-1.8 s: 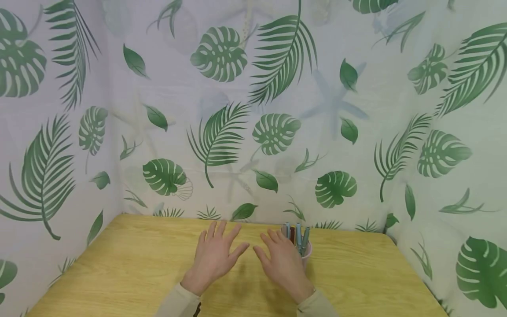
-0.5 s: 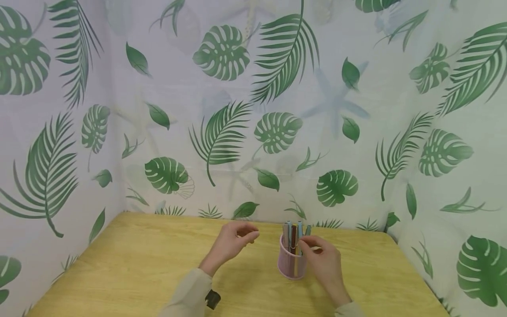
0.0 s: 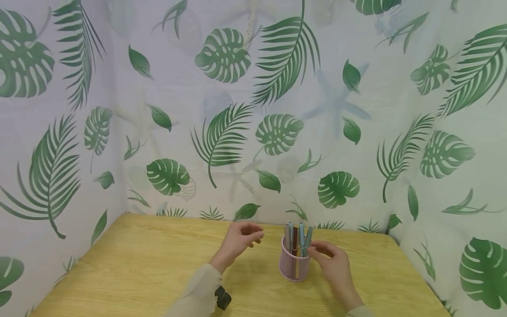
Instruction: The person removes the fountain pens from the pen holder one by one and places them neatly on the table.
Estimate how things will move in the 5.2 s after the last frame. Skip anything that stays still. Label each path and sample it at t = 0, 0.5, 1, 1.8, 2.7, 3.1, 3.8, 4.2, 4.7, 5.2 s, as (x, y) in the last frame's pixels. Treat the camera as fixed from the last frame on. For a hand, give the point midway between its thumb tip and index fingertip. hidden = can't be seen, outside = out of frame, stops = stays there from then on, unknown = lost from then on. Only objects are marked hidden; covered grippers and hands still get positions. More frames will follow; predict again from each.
left hand: (270, 225) (277, 226) (281, 222) (292, 222) (294, 223) (294, 224) (294, 225) (293, 225) (291, 220) (285, 209)

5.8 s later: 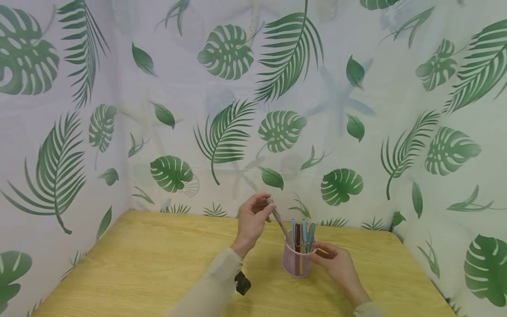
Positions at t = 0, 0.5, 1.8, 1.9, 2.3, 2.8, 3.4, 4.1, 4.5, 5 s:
pale pinkish-beige fountain pen: (280, 221) (274, 224) (261, 249) (260, 250) (260, 258) (259, 260) (255, 265) stops
left hand: (280, 197) (276, 196) (266, 217) (265, 218) (267, 225) (267, 229) (267, 236) stops

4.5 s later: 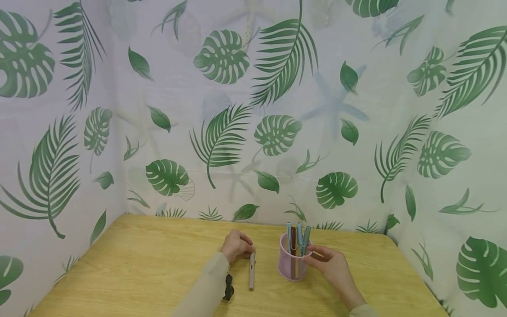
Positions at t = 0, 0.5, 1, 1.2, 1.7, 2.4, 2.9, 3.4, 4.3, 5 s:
left hand: (262, 241) (262, 237) (267, 229) (269, 226) (275, 221) (284, 219) (287, 220) (292, 220) stops

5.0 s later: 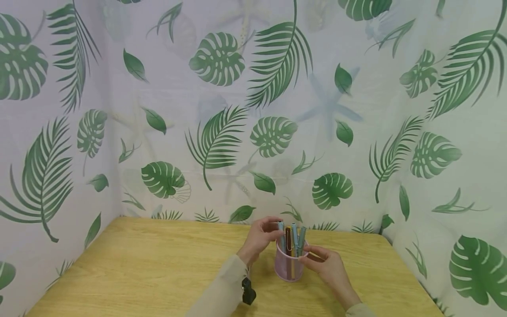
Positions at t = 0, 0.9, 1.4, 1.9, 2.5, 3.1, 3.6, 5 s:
light blue fountain pen: (283, 240) (279, 232) (274, 224) (264, 226) (256, 237) (249, 242) (244, 250) (239, 267)
left hand: (288, 220) (283, 208) (276, 201) (266, 202) (260, 209) (256, 213) (252, 222) (249, 240)

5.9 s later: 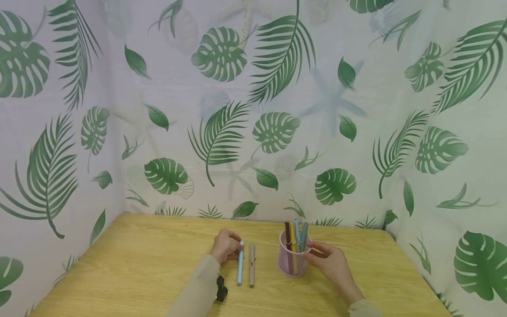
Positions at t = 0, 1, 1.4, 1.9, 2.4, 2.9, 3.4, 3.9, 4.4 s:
left hand: (251, 236) (251, 235) (251, 228) (260, 221) (272, 218) (280, 216) (289, 218) (291, 218) (293, 219)

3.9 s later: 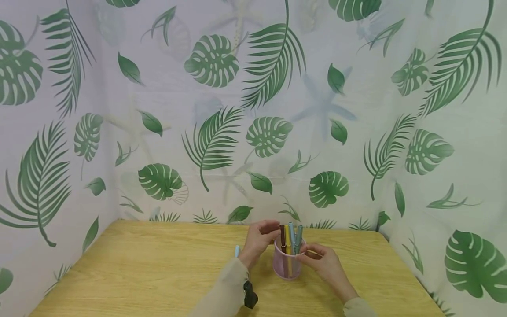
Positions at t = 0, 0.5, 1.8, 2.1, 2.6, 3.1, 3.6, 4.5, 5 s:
dark red fountain pen: (284, 242) (283, 242) (280, 243) (279, 241) (279, 238) (277, 236) (275, 234) (262, 224) (255, 229)
left hand: (286, 221) (287, 222) (284, 224) (284, 221) (282, 215) (279, 211) (274, 207) (259, 197) (254, 201)

